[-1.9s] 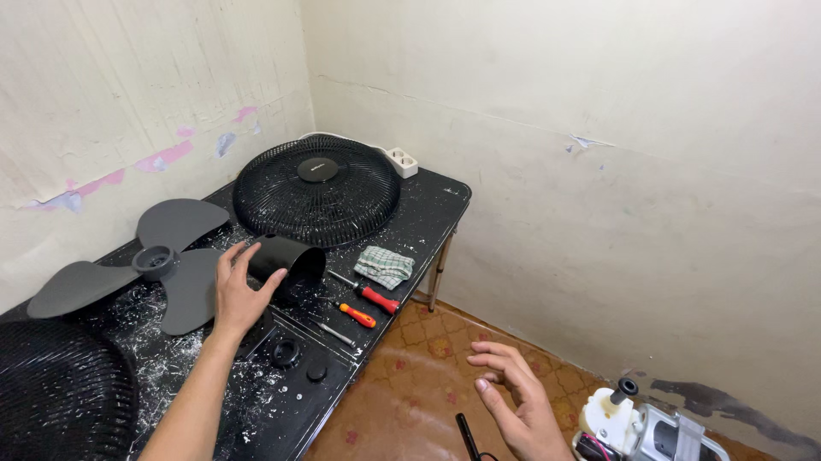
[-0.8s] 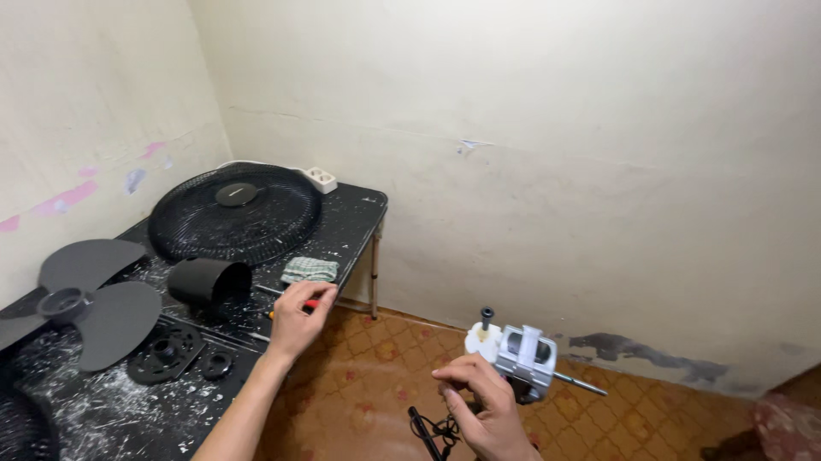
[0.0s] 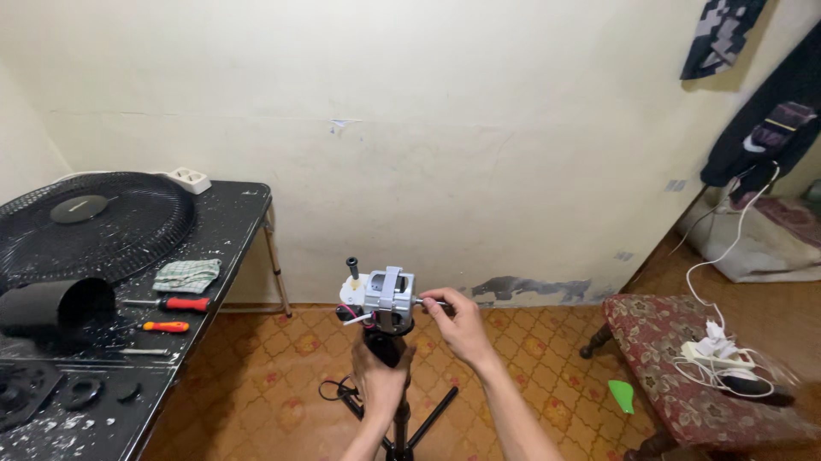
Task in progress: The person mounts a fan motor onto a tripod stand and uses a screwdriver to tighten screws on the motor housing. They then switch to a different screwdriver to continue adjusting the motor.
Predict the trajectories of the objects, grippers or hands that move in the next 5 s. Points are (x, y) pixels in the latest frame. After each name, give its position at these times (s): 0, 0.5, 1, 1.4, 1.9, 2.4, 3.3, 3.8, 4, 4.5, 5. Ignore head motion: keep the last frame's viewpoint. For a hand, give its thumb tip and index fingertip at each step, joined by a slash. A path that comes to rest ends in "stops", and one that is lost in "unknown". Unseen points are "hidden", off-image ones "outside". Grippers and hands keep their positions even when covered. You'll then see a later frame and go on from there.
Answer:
fan motor on black pedestal stand: (385, 296) (389, 290) (411, 266) (392, 260) (381, 250) stops
left hand: (413, 348)/(361, 326) (405, 336)/(372, 323) (412, 316)/(404, 280) (391, 302)/(401, 285) (397, 293)/(398, 275) (395, 300)/(377, 269) (390, 298)/(376, 271) (400, 293)/(390, 265) (405, 299)/(385, 271) (390, 304)/(375, 270) (384, 306)/(374, 269)
right hand: (426, 300)/(422, 294) (429, 306)/(426, 296) (421, 306)/(428, 296) (390, 296)/(398, 291) (379, 280)/(380, 243) (379, 276)/(383, 235) (381, 285)/(382, 234) (378, 275)/(380, 232) (378, 267)/(381, 224) (381, 303)/(409, 260) (396, 312)/(393, 298)

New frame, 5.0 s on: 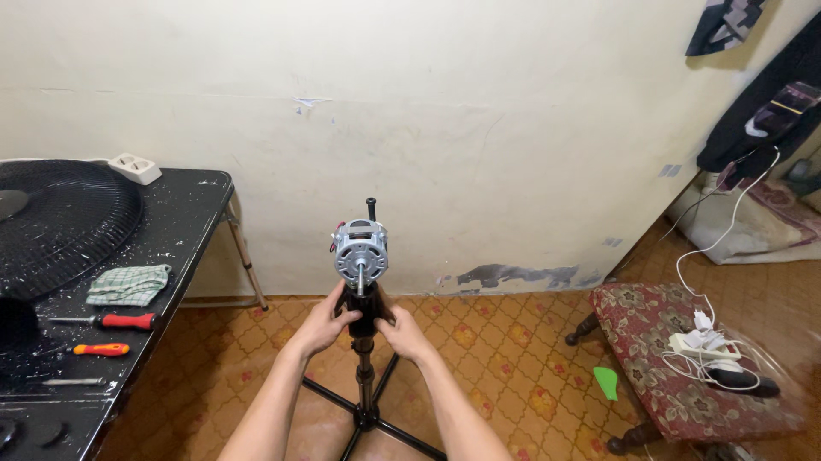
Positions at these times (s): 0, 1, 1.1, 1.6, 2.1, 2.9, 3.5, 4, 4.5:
fan motor on black pedestal stand: (361, 251) (361, 254) (362, 253) (352, 260) (360, 264) (386, 280) (384, 295) (366, 293) (367, 286)
left hand: (359, 315)/(347, 273) (361, 317)/(344, 281) (363, 317)/(342, 282) (363, 326)/(358, 297) (387, 307)/(343, 289) (387, 329)/(379, 288) (400, 331)/(398, 306) (387, 324)/(382, 305) (395, 327)/(384, 309)
right hand: (373, 319)/(369, 302) (350, 318)/(374, 292) (350, 322)/(374, 289) (370, 343)/(374, 332) (377, 335)/(384, 288) (376, 346)/(378, 323) (373, 315)/(375, 247) (345, 286)/(352, 262) (344, 270)/(355, 255)

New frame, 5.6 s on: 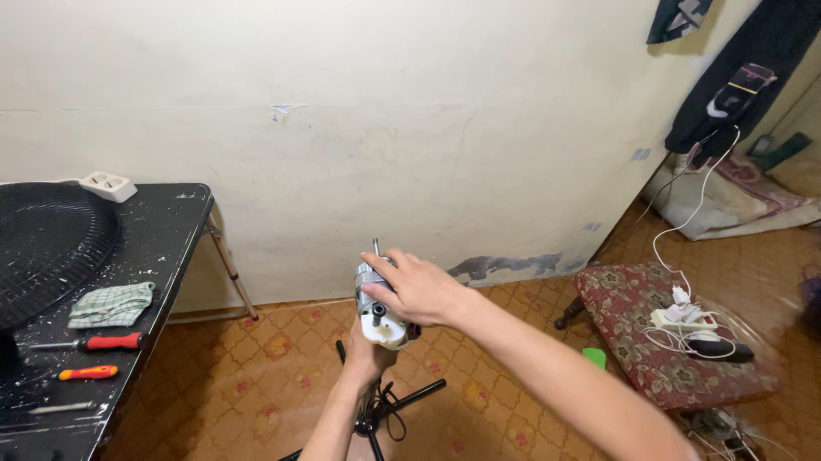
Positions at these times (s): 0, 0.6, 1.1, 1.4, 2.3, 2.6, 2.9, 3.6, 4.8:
fan motor on black pedestal stand: (378, 300) (358, 276) (352, 269) (353, 265) (360, 266) (365, 254) (359, 271) (358, 282) (352, 272)
left hand: (402, 338)/(387, 308) (387, 317)/(374, 300) (382, 308)/(369, 290) (382, 332)/(365, 276) (373, 301)/(345, 230) (375, 300)/(335, 231) (343, 322)/(309, 261) (138, 366)/(131, 352) (104, 349)/(122, 320)
right hand: (371, 290)/(366, 255) (352, 287)/(342, 245) (351, 272)/(343, 231) (384, 317)/(381, 272) (348, 333)/(356, 314) (351, 324)/(366, 297) (341, 340)/(351, 312) (348, 347)/(375, 323) (348, 333)/(349, 312)

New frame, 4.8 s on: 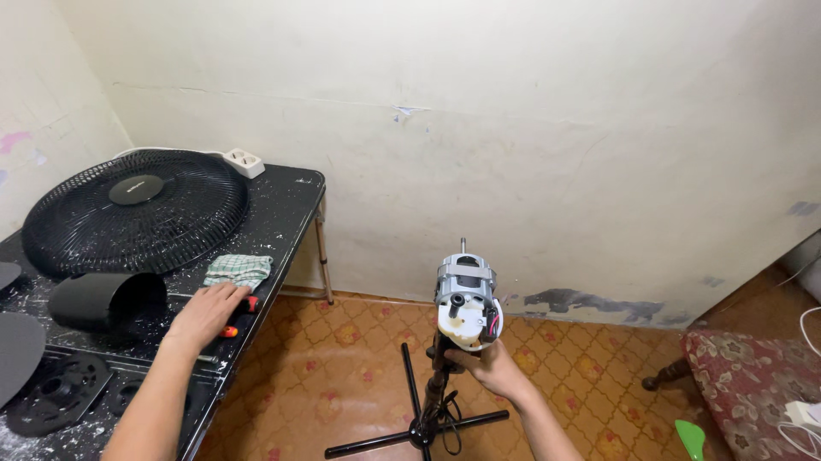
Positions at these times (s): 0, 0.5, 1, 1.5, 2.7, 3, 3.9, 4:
fan motor on black pedestal stand: (467, 293) (466, 290) (468, 301) (468, 307) (511, 352) (511, 352) (469, 305) (470, 299)
red and black screwdriver: (228, 301) (237, 277) (332, 278) (412, 316) (552, 360) (548, 369) (567, 355) (568, 353)
left hand: (227, 309)/(244, 287) (233, 291)/(260, 271) (323, 300)/(354, 279) (400, 343)/(441, 332) (555, 316)/(536, 281) (559, 321)/(551, 320) (480, 375)/(474, 356) (484, 365)/(473, 342)
right hand: (449, 354)/(452, 332) (449, 353)/(449, 335) (450, 363)/(464, 323) (472, 376)/(482, 330) (535, 395)/(532, 360) (531, 394)/(519, 375) (562, 379)/(555, 346) (563, 380)/(557, 346)

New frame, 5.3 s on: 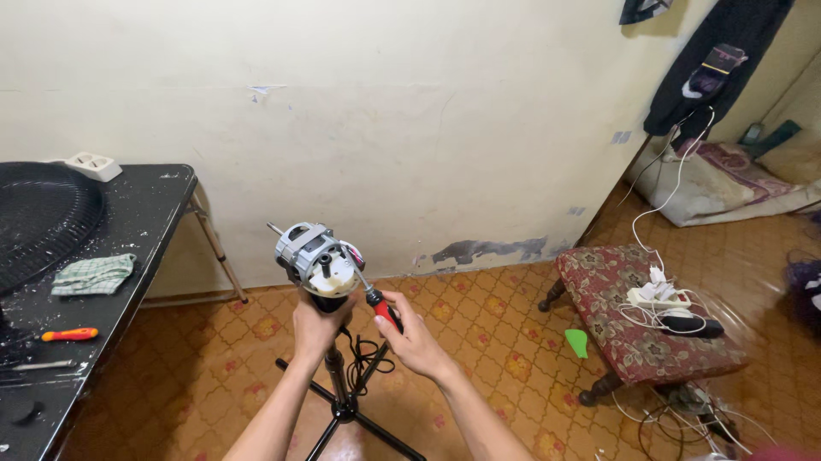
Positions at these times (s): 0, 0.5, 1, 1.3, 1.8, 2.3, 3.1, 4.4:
fan motor on black pedestal stand: (314, 255) (309, 243) (318, 242) (325, 242) (329, 242) (333, 244) (333, 241) (340, 246)
red and black screwdriver: (375, 298) (368, 289) (371, 286) (366, 284) (374, 285) (377, 289) (386, 288) (387, 287)
left hand: (355, 297)/(318, 280) (344, 291)/(318, 274) (348, 291)/(324, 266) (355, 295)/(332, 271) (357, 296)/(336, 274) (346, 294)/(270, 232) (351, 274)/(313, 221) (369, 301)/(339, 275)
right hand: (378, 320)/(379, 296) (370, 310)/(373, 285) (372, 307)/(376, 284) (358, 305)/(360, 287) (368, 304)/(371, 282) (373, 308)/(374, 284) (384, 305)/(385, 287) (383, 301)/(387, 299)

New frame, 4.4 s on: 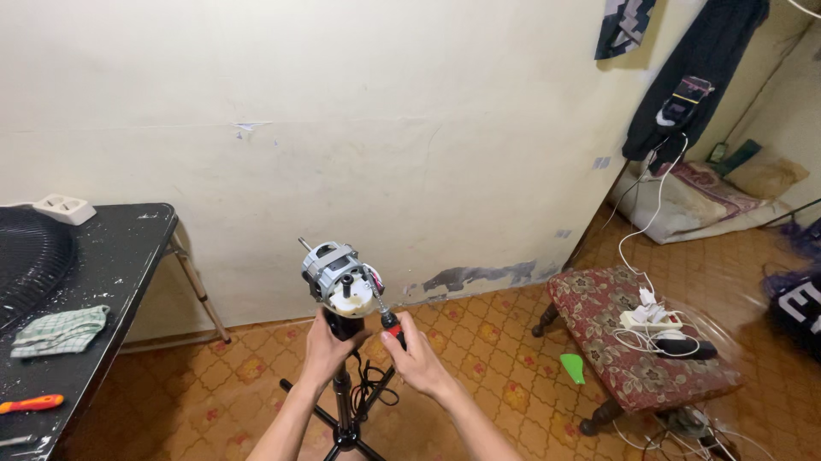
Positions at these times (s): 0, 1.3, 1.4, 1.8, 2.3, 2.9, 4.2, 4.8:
fan motor on black pedestal stand: (337, 275) (338, 278) (337, 279) (332, 278) (329, 281) (319, 282) (326, 340) (323, 336)
red and black screwdriver: (389, 319) (390, 318) (389, 319) (391, 322) (392, 321) (383, 323) (398, 396) (397, 393)
left hand: (370, 332)/(337, 305) (353, 309)/(327, 257) (356, 310)/(327, 257) (349, 308)/(322, 257) (345, 311)/(313, 258) (352, 337)/(333, 322) (369, 392)/(334, 354) (365, 382)/(331, 358)
right hand: (385, 335)/(389, 332) (386, 331)/(392, 323) (386, 332)/(392, 323) (389, 336)/(392, 324) (387, 333)/(388, 315) (380, 340)/(381, 326) (399, 419)/(394, 387) (396, 416)/(389, 381)

